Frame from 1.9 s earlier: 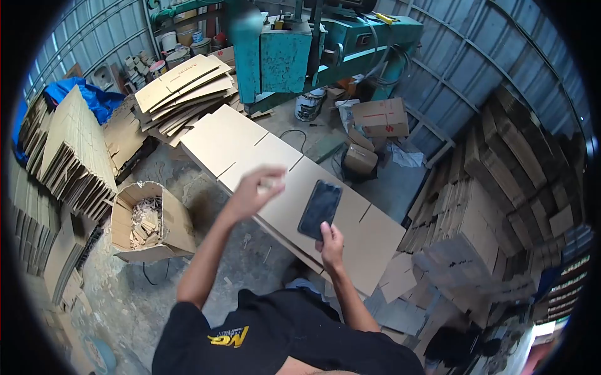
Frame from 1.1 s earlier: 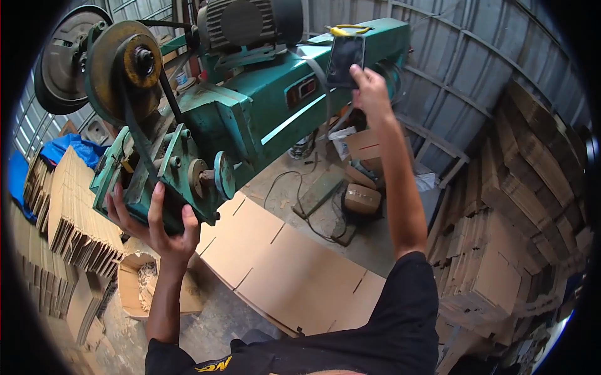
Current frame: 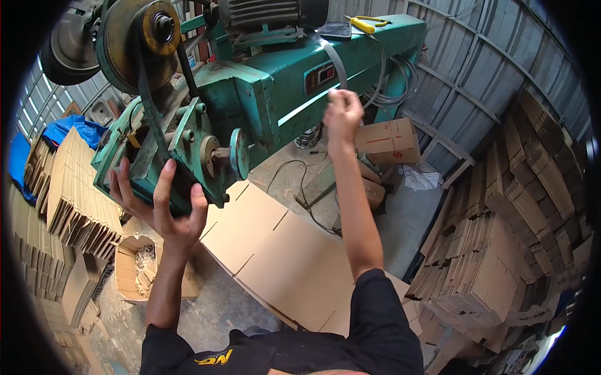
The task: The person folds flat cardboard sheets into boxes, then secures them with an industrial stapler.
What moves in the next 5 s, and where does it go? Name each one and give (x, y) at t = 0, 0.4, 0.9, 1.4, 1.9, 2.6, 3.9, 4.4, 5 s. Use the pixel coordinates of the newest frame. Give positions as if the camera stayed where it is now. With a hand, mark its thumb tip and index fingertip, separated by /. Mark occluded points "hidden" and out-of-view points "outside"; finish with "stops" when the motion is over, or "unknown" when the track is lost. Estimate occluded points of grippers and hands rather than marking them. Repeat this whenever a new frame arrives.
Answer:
slotted cardboard box sheet: (286, 255) (286, 255) (286, 255) (286, 255) (289, 266) (311, 293) (233, 283) (233, 278) (245, 272)
left hand: (190, 186)/(173, 162) (193, 185)/(177, 164) (190, 211)/(143, 188) (257, 304)/(263, 294) (226, 312)/(229, 306) (229, 304)/(233, 299) (162, 294)/(167, 306) (182, 272)/(183, 265) (190, 229)/(195, 227)
right hand: (333, 85)/(334, 90) (324, 76)/(305, 66) (326, 78)/(306, 69) (344, 330)/(348, 335) (358, 342)/(359, 350) (387, 361)/(398, 356) (266, 347)/(269, 340) (250, 330)/(253, 321) (193, 309)/(196, 308)

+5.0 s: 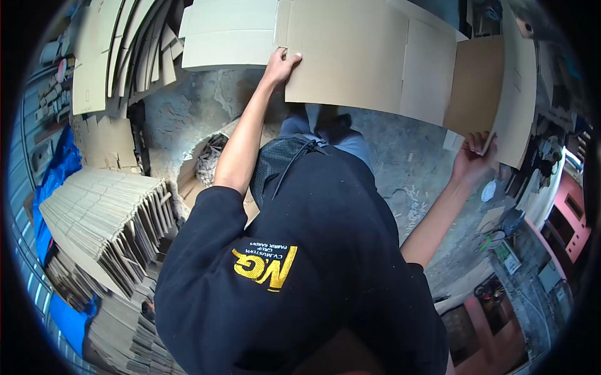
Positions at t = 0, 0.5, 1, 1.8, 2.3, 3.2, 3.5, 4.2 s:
slotted cardboard box sheet: (408, 66) (438, 94) (439, 97) (510, 109) (495, 104) (476, 104) (465, 90) (487, 111)
left hand: (300, 54)/(294, 51) (357, 9)/outside (352, 35)/(380, 1) (487, 89)/(476, 29) (484, 75)/(474, 31) (465, 81)/(468, 43) (465, 84)/(465, 42) (467, 91)/(476, 53)
right hand: (496, 141)/(491, 136) (462, 117)/(468, 112) (461, 135)/(464, 128) (478, 161)/(483, 157) (457, 165)/(471, 150) (454, 165)/(469, 153) unknown

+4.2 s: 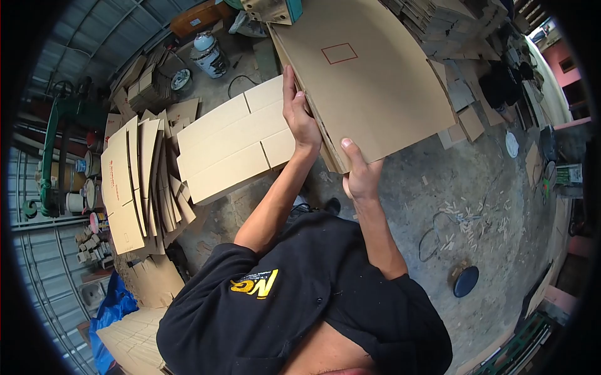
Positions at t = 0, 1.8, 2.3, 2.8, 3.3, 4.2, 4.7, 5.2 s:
slotted cardboard box sheet: (359, 82) (353, 74) (352, 70) (352, 65) (351, 59) (328, 53) (310, 53) (294, 103)
right hand: (345, 139)/(357, 121) (334, 123)/(347, 106) (337, 125)/(349, 108) (336, 125)/(350, 105) (335, 120)/(350, 99) (316, 77)/(326, 62) (311, 51)/(314, 47) (378, 145)/(373, 132)

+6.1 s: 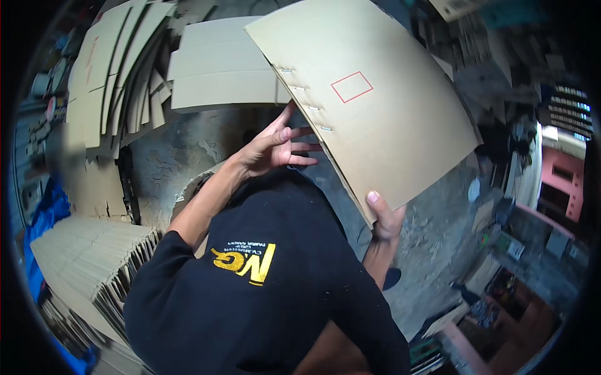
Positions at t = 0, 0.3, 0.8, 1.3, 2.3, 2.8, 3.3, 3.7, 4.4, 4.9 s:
slotted cardboard box sheet: (366, 103) (261, 44) (175, 71) (183, 80) (119, 55) stops
slotted cardboard box sheet: (225, 66) (225, 66) (225, 66) (225, 66) (225, 66) (222, 43) (213, 36) (233, 28) (291, 79) (428, 113)
left hand: (296, 130)/(310, 103) (161, 82)/(194, 62) (131, 109)/(132, 107) (136, 119)/(138, 114) (156, 113)/(150, 115) (190, 104)/(174, 102) (174, 96)/(168, 105) (170, 37)/(169, 48) (55, 103)/(57, 75) (39, 120)/(37, 95)
right hand: (369, 194)/(382, 164) (223, 127)/(224, 120) (208, 79)/(220, 78) (195, 88)/(201, 100) (256, 106)/(257, 105) (271, 139)/(276, 136) (273, 136)/(278, 132) (280, 145)/(285, 142) (363, 132)/(370, 139) (383, 133)/(368, 132)

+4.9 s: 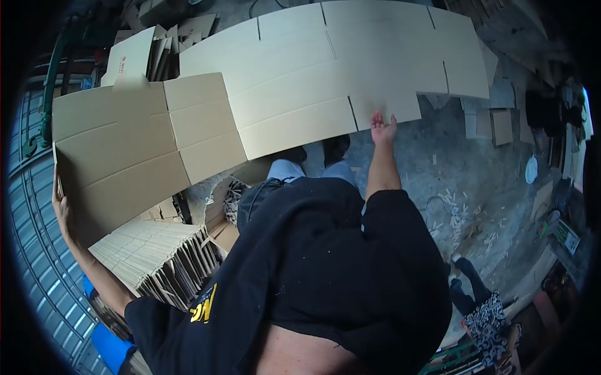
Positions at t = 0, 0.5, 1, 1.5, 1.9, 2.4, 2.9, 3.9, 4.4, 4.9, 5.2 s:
slotted cardboard box sheet: (239, 114) (263, 104) (321, 53) (336, 44) (376, 18) (383, 43) (393, 56) (394, 41) (397, 38) (395, 27) (397, 26)
left hand: (64, 181)/(58, 166) (74, 165)/(65, 147) (223, 55)/(210, 27) (242, 41)/(222, 23) (270, 11)/outside (275, 13)/outside (270, 39)/outside (272, 50)/(272, 0) (272, 46)/outside (269, 30)/outside (265, 34)/outside
right hand: (395, 114)/(380, 114) (441, 77)/(435, 76) (408, 58)/(443, 68) (362, 59)/(366, 53) (390, 75)/(403, 59) (322, 101)/(342, 74) (303, 117)/(331, 88) (315, 123)/(344, 93) (320, 119)/(347, 93) (312, 97)/(342, 73) (315, 102)/(348, 73)

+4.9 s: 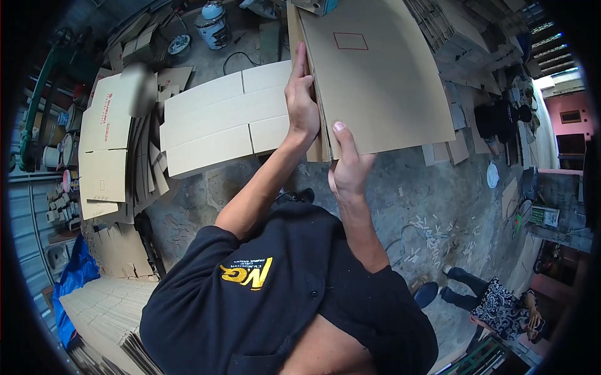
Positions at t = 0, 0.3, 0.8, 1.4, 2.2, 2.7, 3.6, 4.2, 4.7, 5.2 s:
slotted cardboard box sheet: (368, 77) (369, 74) (368, 71) (365, 63) (334, 45) (332, 73) (286, 167) (144, 179) (90, 161) (90, 161)
left hand: (307, 75)/(305, 46) (308, 77)/(304, 44) (307, 73)/(302, 42) (304, 60)/(304, 35) (299, 22)/(298, 6) (283, 86)/(282, 68) (237, 199)/(266, 178) (132, 225)/(130, 215) (111, 206)/(105, 214) (196, 160)/(181, 164)
right hand: (338, 123)/(353, 108) (336, 128)/(355, 109) (336, 126)/(355, 106) (329, 115)/(344, 99) (326, 56)/(337, 47) (344, 95)/(349, 84) (281, 259)/(286, 243) (219, 242)/(207, 212) (209, 199)/(201, 180) (213, 142)/(214, 129)

